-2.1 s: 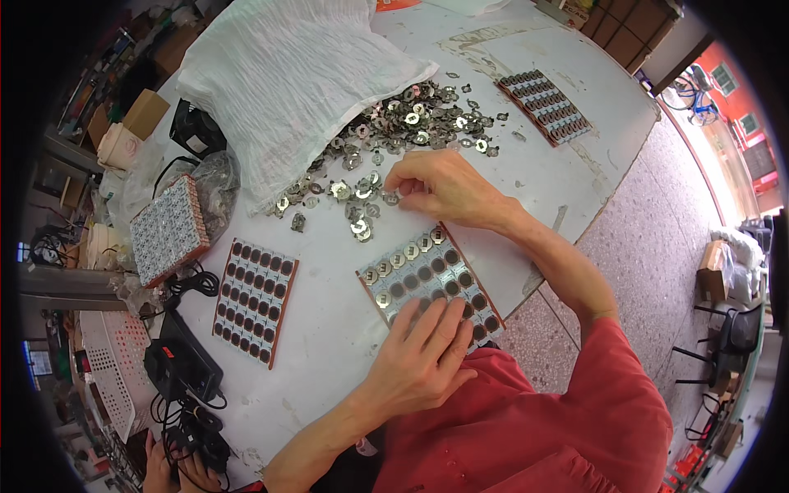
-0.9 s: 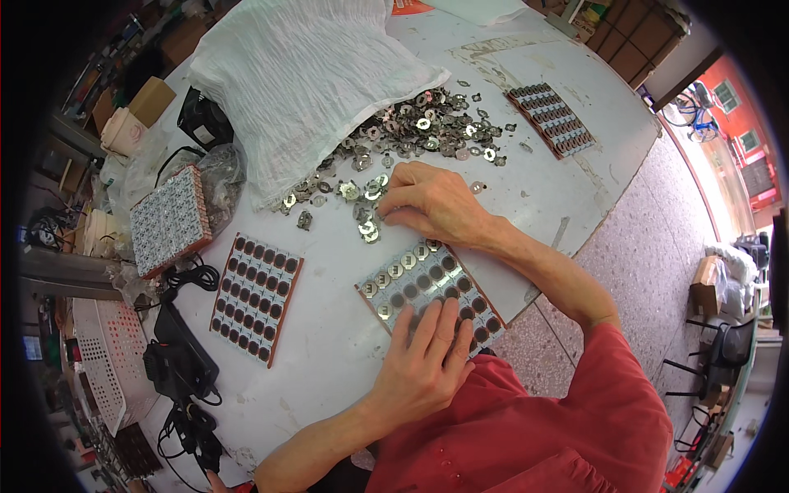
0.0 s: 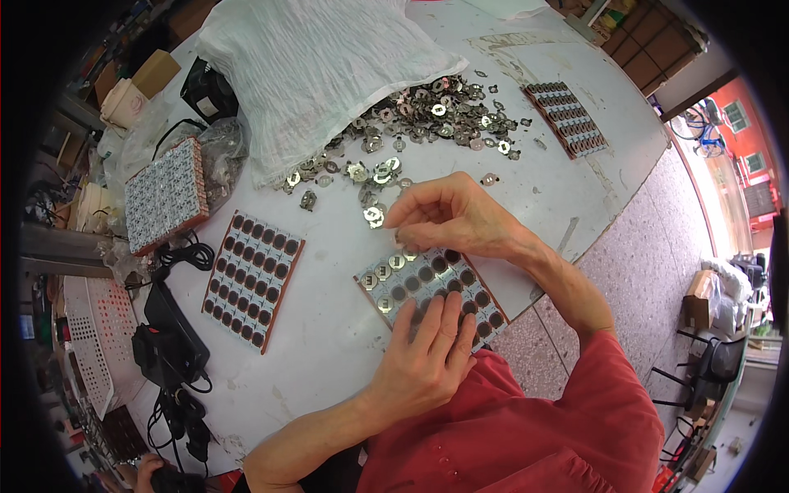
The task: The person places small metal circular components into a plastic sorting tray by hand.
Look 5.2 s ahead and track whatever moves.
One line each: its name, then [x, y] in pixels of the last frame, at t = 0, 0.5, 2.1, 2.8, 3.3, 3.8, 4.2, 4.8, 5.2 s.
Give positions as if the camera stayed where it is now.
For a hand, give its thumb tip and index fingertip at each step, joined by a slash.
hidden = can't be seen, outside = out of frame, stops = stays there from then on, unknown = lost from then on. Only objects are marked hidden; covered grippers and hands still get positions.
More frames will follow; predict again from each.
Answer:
small round metal clip: [406, 248] [387, 304] stops
small round metal clip: hidden [408, 192] [408, 192] [403, 196] [408, 223] [401, 294] stops
right hand: [400, 236]/[388, 228] [399, 302]/[389, 291] [398, 302]/[396, 293] [406, 198]/[405, 188] [408, 212]/[399, 212] [410, 289]/[399, 280] [409, 287]/[405, 279] [411, 292]/[409, 284] [422, 190]/[416, 176]

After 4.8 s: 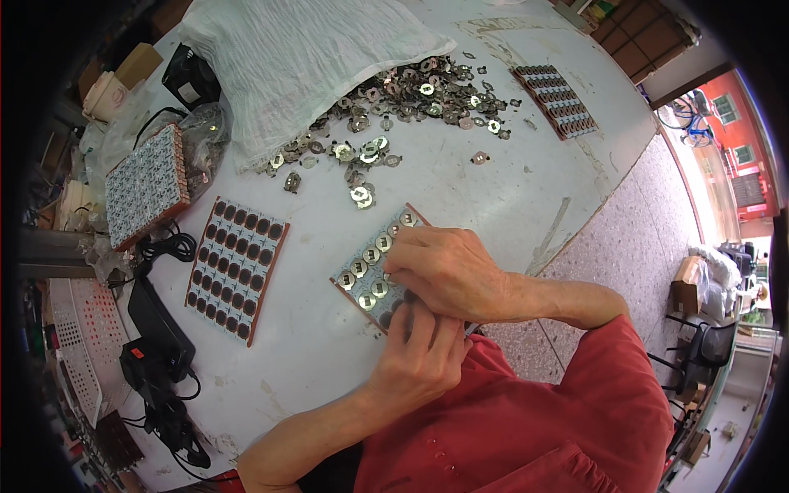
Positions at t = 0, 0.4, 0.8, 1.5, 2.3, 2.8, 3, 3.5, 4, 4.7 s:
small round metal clip: [392, 160] [392, 160] [390, 162] [408, 194] [402, 258] [400, 260] [401, 262] stops
right hand: [400, 276]/[397, 268] [409, 171]/[402, 157] [390, 170]/[394, 162] [408, 199]/[391, 186] [409, 259]/[392, 251] [403, 259]/[388, 249] [404, 260]/[392, 251] [405, 267]/[399, 260] [417, 170]/[409, 158] [338, 163]/[325, 152]

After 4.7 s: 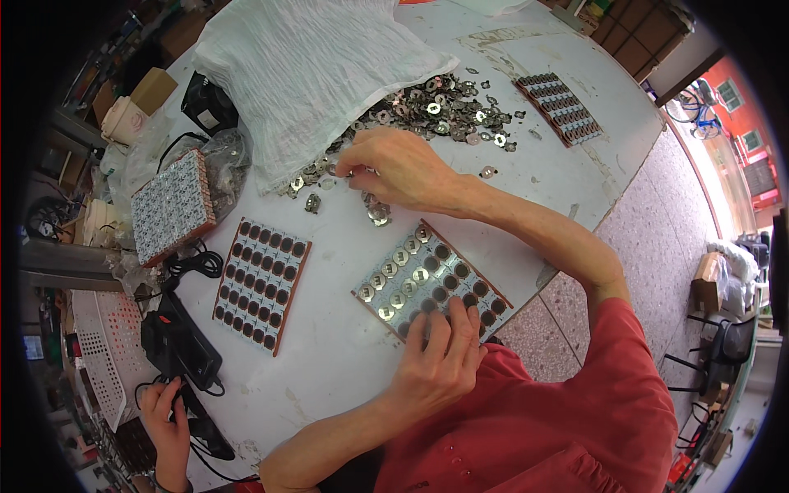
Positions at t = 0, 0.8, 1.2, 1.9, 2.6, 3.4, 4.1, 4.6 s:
small round metal clip: [349, 175] [368, 203] [395, 235] [416, 254] [428, 264] stops
right hand: [357, 181]/[344, 171] [372, 206]/[371, 206] [398, 235]/[395, 232] [417, 259]/[410, 254] [435, 260]/[427, 254] [449, 255]/[439, 245] [443, 263]/[439, 255] [446, 261]/[442, 255]

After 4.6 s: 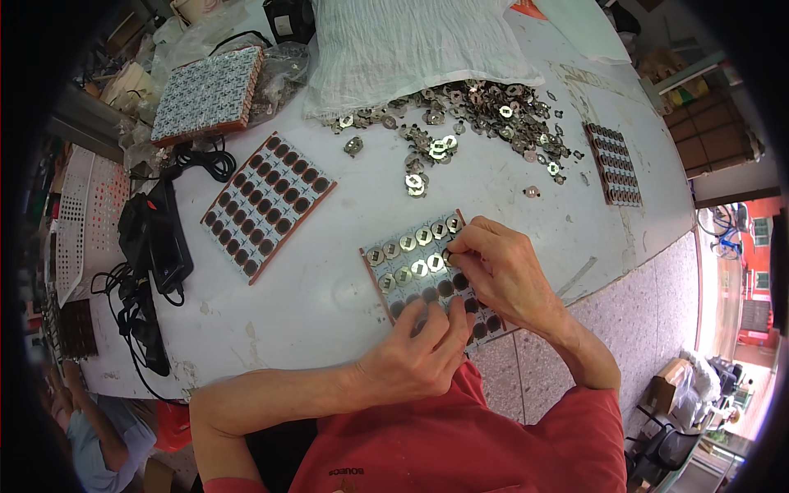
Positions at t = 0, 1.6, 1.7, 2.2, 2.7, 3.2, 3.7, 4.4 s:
small round metal clip: [354, 145] [358, 146] [359, 147] [410, 183] [467, 248] [463, 248] stops
right hand: [458, 257]/[457, 249] [370, 145]/[361, 136] [372, 145]/[362, 137] [420, 177]/[414, 176] [474, 246]/[471, 241] [467, 248]/[466, 237] [473, 251]/[472, 238] [472, 252]/[472, 244]

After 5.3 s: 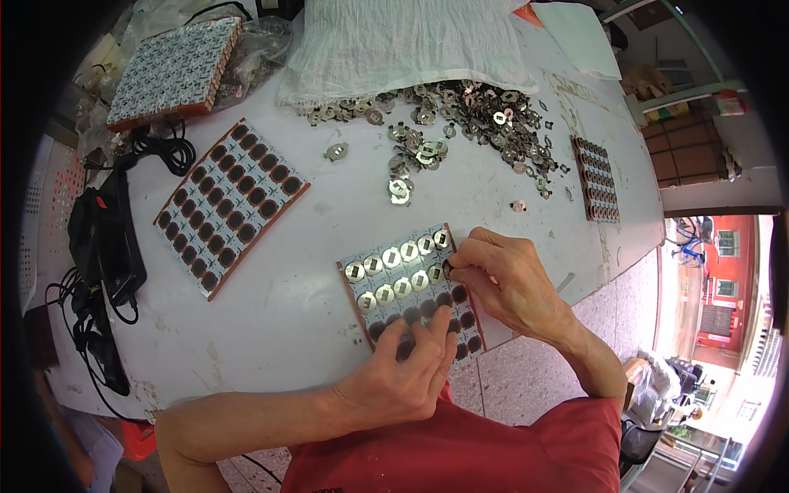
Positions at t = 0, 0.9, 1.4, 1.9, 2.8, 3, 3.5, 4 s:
right hand: [459, 271]/[460, 263] [462, 279]/[466, 268] [465, 275]/[467, 265] [460, 272]/[466, 259] [451, 268]/[454, 252] [455, 261]/[456, 250] [449, 265]/[453, 253] [456, 256]/[456, 249]

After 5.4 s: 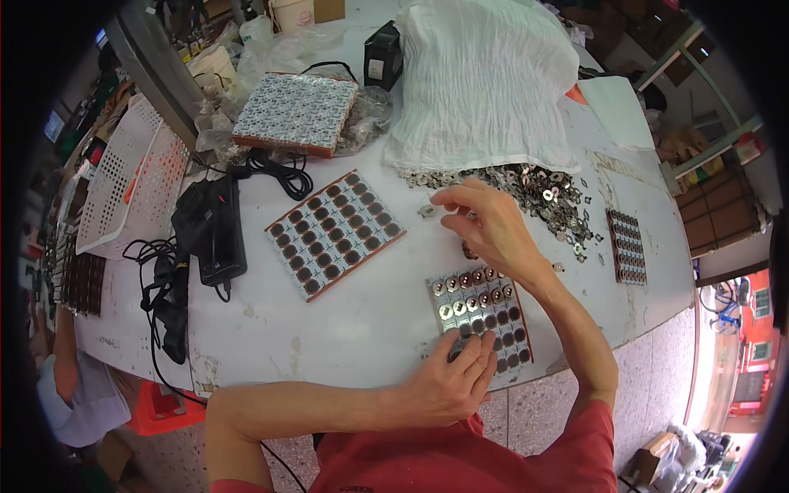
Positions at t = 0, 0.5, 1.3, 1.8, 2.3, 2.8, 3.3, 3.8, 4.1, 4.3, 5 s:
small round metal clip: [427, 211] [429, 217] [430, 235] [438, 250] [458, 321] [452, 336] [451, 337] [451, 337] [450, 339] [450, 339] [457, 336]
left hand: [480, 396]/[486, 356] [483, 395]/[488, 355] [481, 395]/[487, 355] [480, 394]/[487, 356] [472, 393]/[480, 368] [466, 395]/[481, 368] [465, 395]/[480, 369] [461, 396]/[469, 377] [461, 399]/[465, 383] [461, 398]/[463, 384] [472, 394]/[484, 368]
right hand: [450, 226]/[444, 208] [444, 223]/[440, 212] [450, 234]/[448, 225] [453, 256]/[450, 249] [467, 325]/[458, 320] [464, 338]/[455, 331] [462, 336]/[458, 327] [462, 337]/[458, 326] [461, 338]/[457, 329] [461, 339]/[459, 331] [446, 239]/[444, 225]

